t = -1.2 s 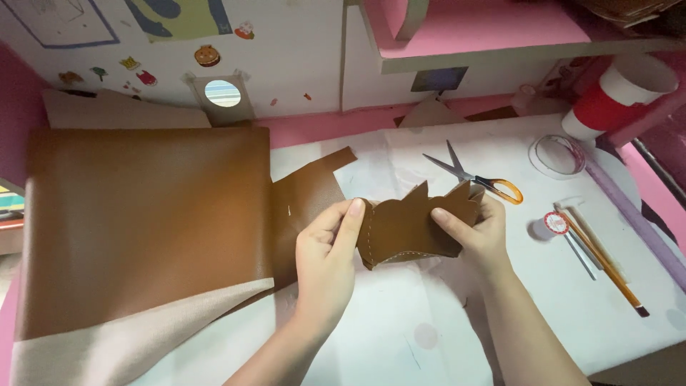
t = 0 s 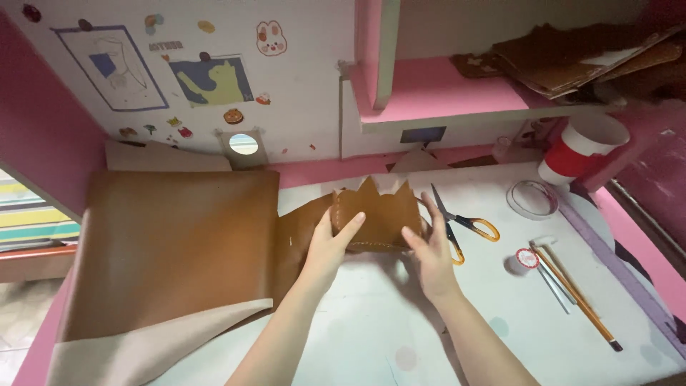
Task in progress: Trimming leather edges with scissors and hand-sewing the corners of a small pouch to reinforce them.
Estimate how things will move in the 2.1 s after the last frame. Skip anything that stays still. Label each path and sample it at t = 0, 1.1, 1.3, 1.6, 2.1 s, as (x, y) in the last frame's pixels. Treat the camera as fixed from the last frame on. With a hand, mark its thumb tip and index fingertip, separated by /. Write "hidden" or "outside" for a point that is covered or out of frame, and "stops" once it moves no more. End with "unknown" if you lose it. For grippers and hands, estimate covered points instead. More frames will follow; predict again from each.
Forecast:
small brown stitched leather pouch: (375, 219) (358, 219) (362, 217) (362, 216) (345, 209)
left hand: (365, 214)/(344, 201) (326, 207)/(339, 200) (332, 210)/(340, 198) (326, 213)/(337, 202) (345, 214)/(349, 195)
right hand: (392, 231)/(416, 195) (386, 233)/(377, 229) (395, 217)/(385, 210) (400, 218)/(388, 204) (383, 227)/(380, 213)

